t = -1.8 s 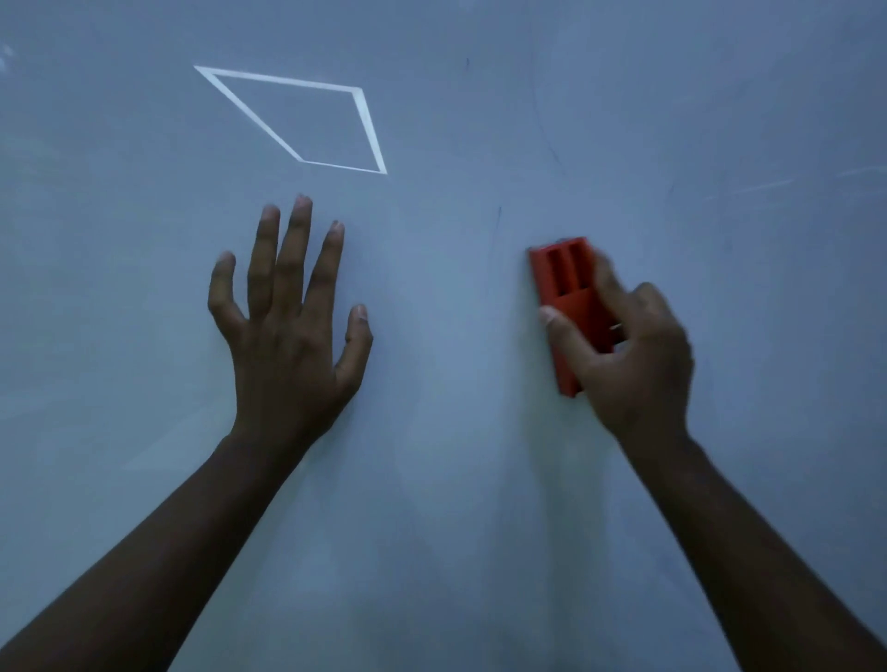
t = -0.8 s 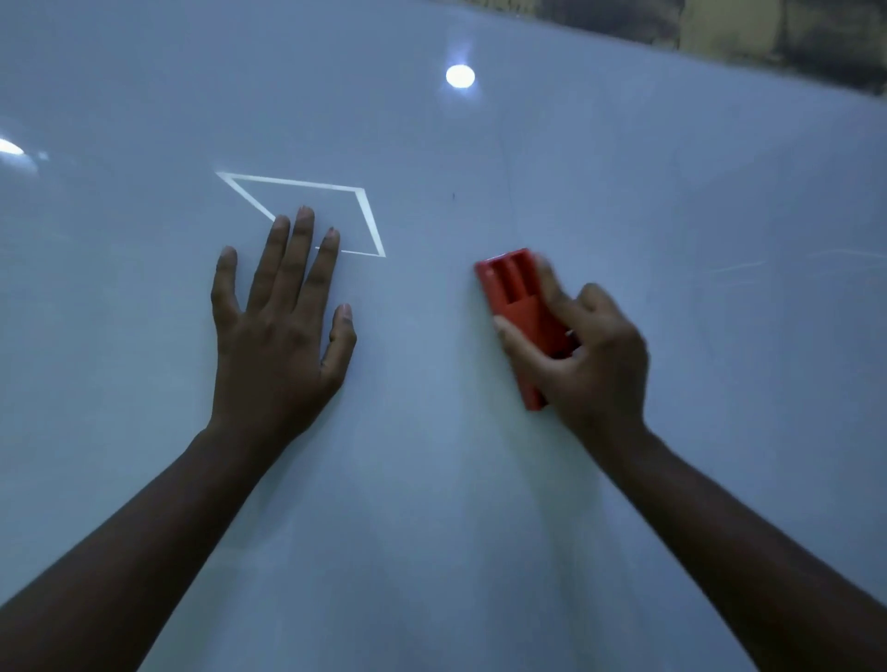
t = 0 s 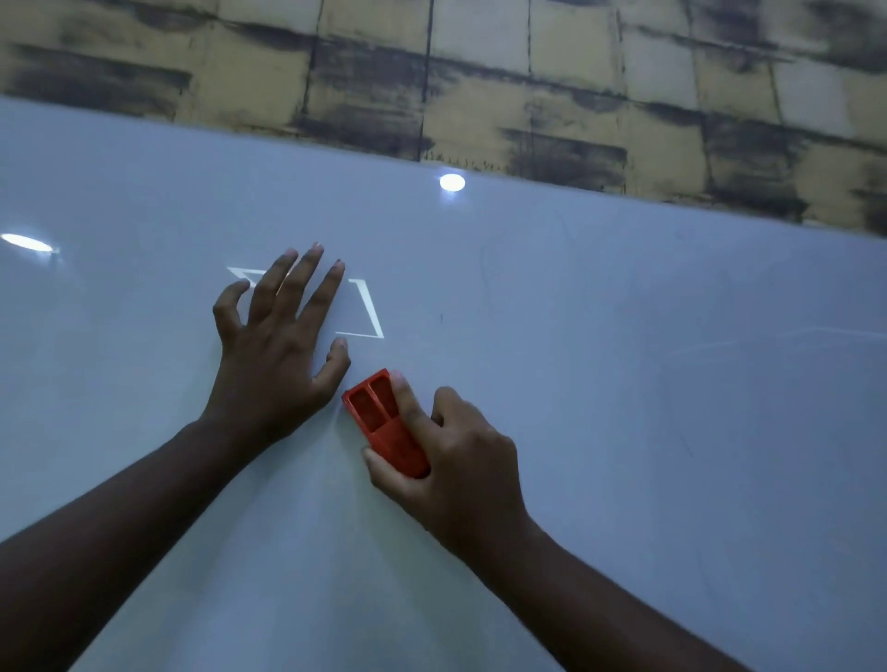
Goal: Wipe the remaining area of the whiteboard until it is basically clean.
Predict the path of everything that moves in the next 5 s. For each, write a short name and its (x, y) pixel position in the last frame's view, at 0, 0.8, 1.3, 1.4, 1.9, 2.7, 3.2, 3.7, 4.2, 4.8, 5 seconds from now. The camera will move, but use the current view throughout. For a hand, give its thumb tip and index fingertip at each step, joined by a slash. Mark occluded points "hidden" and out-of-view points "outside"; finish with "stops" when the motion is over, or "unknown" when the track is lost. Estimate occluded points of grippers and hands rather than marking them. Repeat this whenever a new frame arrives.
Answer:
red whiteboard eraser: (394, 435) (455, 378) (420, 410) (446, 367) (357, 492) (390, 487) (309, 541) (351, 567) (408, 565) (498, 342) (461, 345)
left hand: (338, 333)/(325, 256) (335, 318)/(329, 255) (281, 364)/(286, 301) (272, 369)/(278, 307) (263, 386)/(262, 329) (262, 426)/(264, 374) (178, 547)/(165, 475) (214, 552)/(189, 487) (330, 446)/(320, 389) (386, 314)/(382, 268) (394, 289)/(390, 245)
right hand: (378, 446)/(405, 365) (430, 402)/(450, 327) (410, 432)/(411, 352) (425, 382)/(443, 307) (353, 517)/(342, 432) (381, 501)/(386, 428) (294, 560)/(315, 480) (345, 575)/(361, 495) (411, 570)/(414, 498) (490, 364)/(506, 302) (465, 364)/(468, 300)

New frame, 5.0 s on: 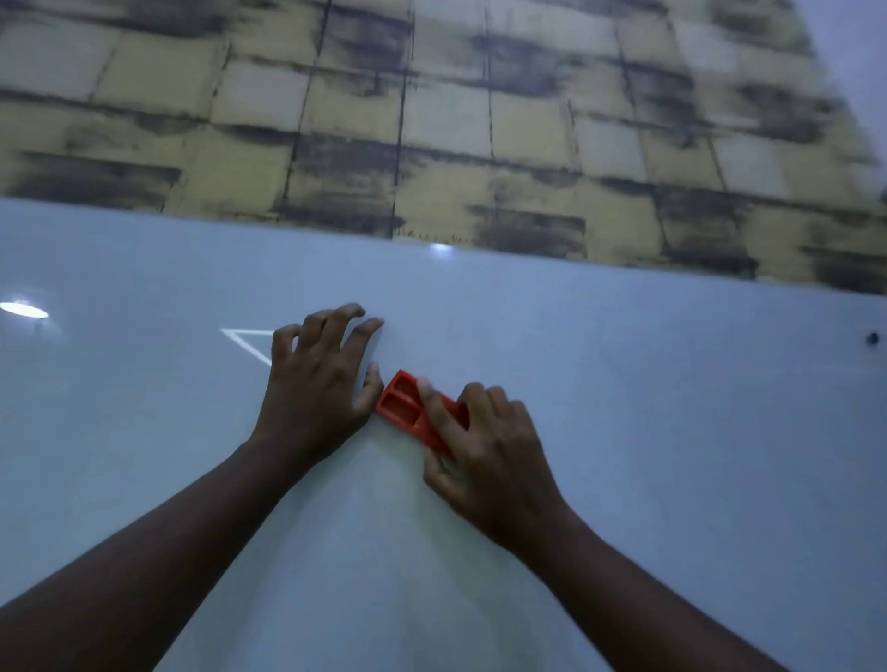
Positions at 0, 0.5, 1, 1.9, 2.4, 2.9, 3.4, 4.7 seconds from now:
red whiteboard eraser: (430, 417) (563, 311) (490, 314) (562, 419) (688, 430) (598, 563) (742, 545) outside
left hand: (365, 363)/(362, 320) (381, 330)/(374, 292) (447, 347)/(429, 298) (501, 406)/(475, 345) (486, 457)/(476, 399) (489, 496)/(472, 434) (497, 554)/(480, 488) outside
right hand: (434, 436)/(435, 372) (553, 328)/(590, 292) (494, 334)/(512, 280) (556, 442)/(574, 386) (679, 450)/(704, 409) (596, 597)/(612, 529) (734, 571)/(782, 512) outside

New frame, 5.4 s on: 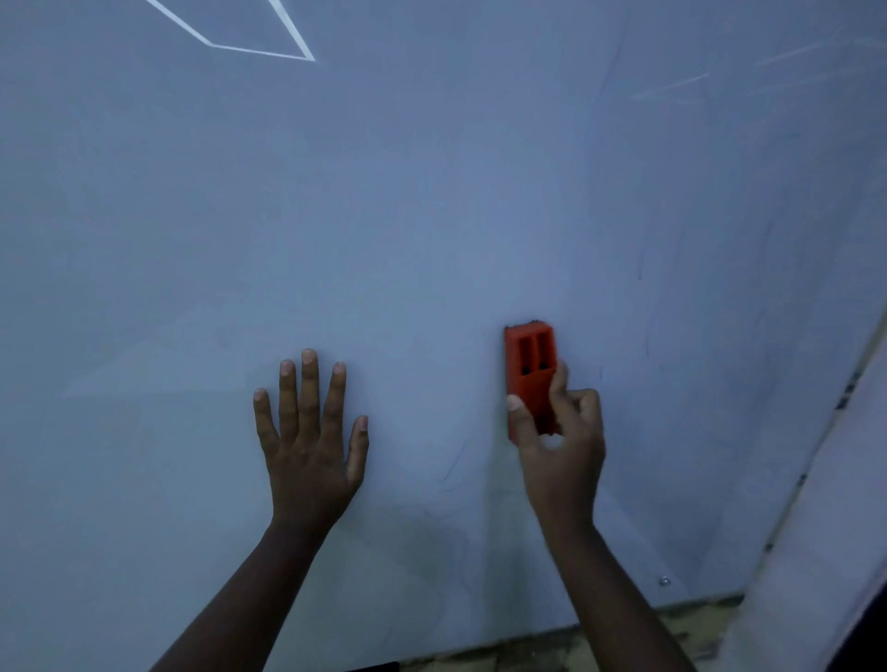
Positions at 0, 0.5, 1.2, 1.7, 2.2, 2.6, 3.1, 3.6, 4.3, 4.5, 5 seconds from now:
red whiteboard eraser: (532, 380) (457, 489) (396, 557) (434, 458) (397, 557) (501, 481) (388, 618) (427, 597) (474, 564) (472, 592) (492, 637)
left hand: (354, 413)/(325, 363) (351, 437)/(325, 388) (336, 460)/(325, 412) (319, 476)/(320, 428) (324, 487)/(316, 441) (339, 503)/(316, 460) (334, 533)/(313, 490) (333, 549)/(313, 508) (335, 562)/(327, 522) (379, 533)/(380, 494) (409, 505)/(407, 465)
right hand: (505, 409)/(545, 373) (455, 515)/(476, 461) (404, 585)/(400, 529) (427, 483)/(457, 429) (409, 575)/(415, 519) (476, 500)/(526, 481) (404, 630)/(397, 587) (400, 605)/(435, 611) (471, 561)/(479, 561) (467, 582)/(479, 588) (497, 620)/(500, 631)

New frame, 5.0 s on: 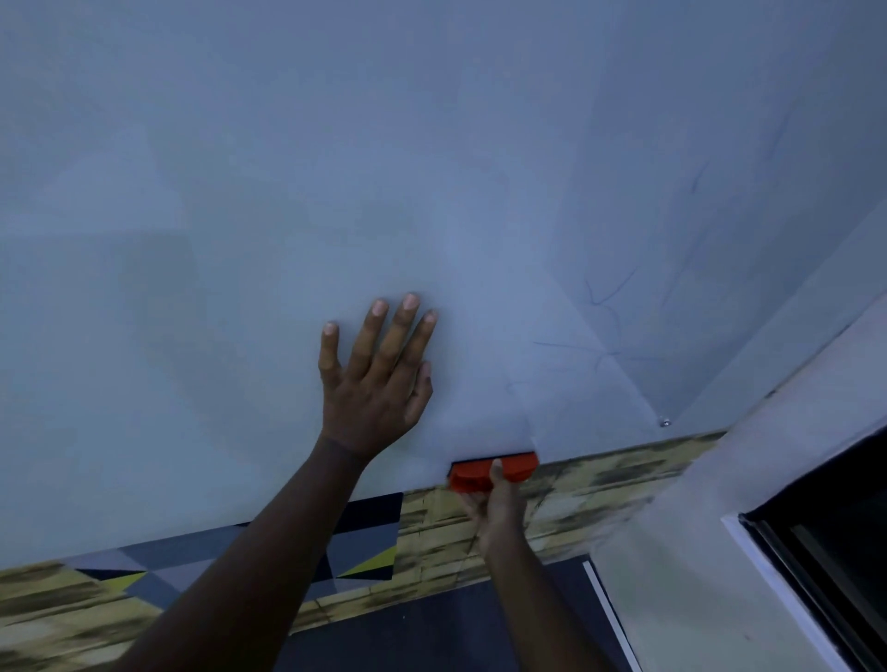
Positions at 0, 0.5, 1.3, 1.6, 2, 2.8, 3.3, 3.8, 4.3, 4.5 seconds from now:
red whiteboard eraser: (493, 471) (453, 438) (542, 464) (601, 378) (515, 393) (543, 355) (810, 202) (629, 248) outside (801, 19)
left hand: (414, 356)/(412, 309) (413, 364)/(407, 319) (417, 382)/(406, 339) (422, 385)/(407, 344) (416, 371)/(407, 330) (445, 280)/(437, 215) (488, 228)/(463, 163) (559, 32)/outside (553, 50)/outside (552, 54)/outside
right hand: (500, 458)/(500, 465) (442, 457)/(477, 409) (552, 461)/(533, 467) (580, 387)/(629, 374) (509, 407)/(556, 359) (526, 383)/(567, 311) (818, 204)/(868, 163) (607, 277)/(653, 171) outside (760, 63)/outside

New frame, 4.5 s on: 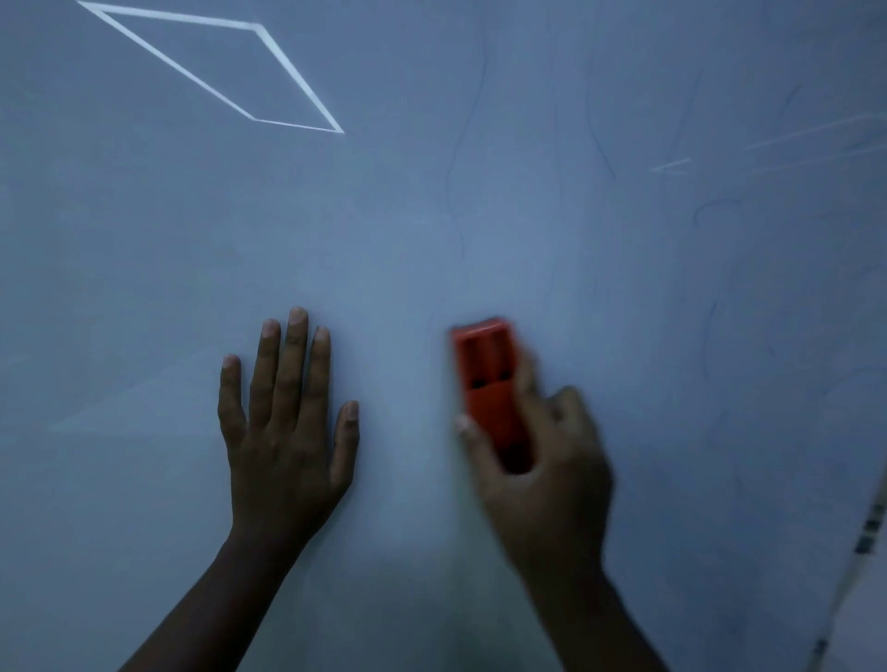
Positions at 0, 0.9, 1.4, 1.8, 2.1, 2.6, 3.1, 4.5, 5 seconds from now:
red whiteboard eraser: (495, 392) (618, 276) (469, 252) (635, 106) (437, 289) outside (423, 117) outside outside
left hand: (339, 398)/(302, 331) (319, 280)/(275, 198) (314, 244)/(278, 151) (313, 240)/(276, 145) (301, 164)/(249, 53) outside outside outside outside
right hand: (464, 421)/(523, 349) (588, 277)/(650, 224) (455, 263)/(472, 190) (624, 99)/(695, 32) (425, 308)/(430, 233) outside (426, 165)/(409, 78) outside outside

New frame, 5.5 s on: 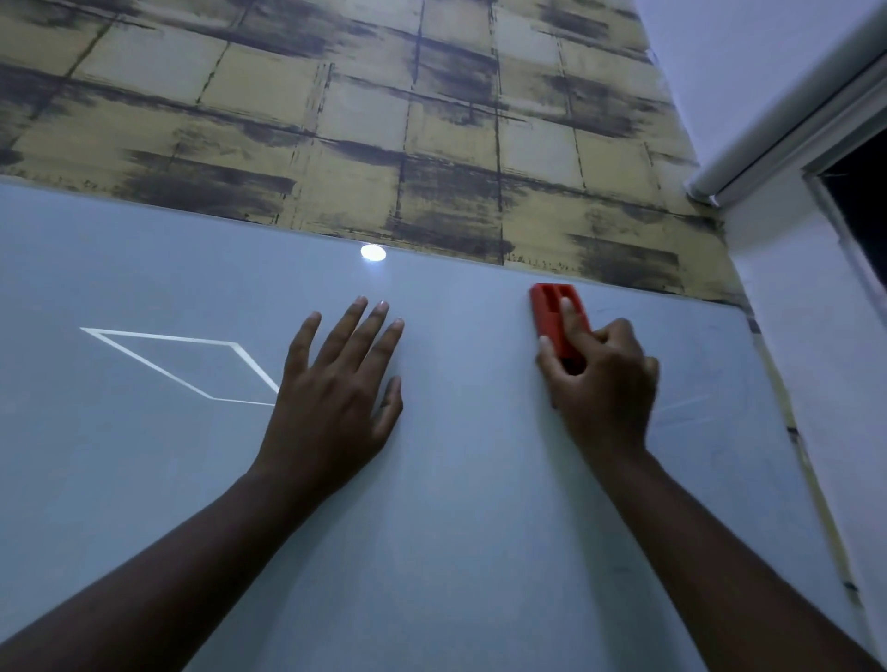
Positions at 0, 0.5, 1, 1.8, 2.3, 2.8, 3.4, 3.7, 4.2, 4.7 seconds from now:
red whiteboard eraser: (563, 326) (513, 367) (630, 409) (670, 488) outside outside outside outside outside outside
left hand: (391, 377)/(387, 320) (459, 401)/(450, 341) (452, 426)/(447, 363) (436, 573)/(426, 492) outside/(429, 585) outside outside outside outside outside
right hand: (554, 339)/(579, 298) (499, 388)/(519, 332) (618, 433)/(634, 384) (672, 523)/(678, 460) outside outside/(781, 666) outside outside outside outside

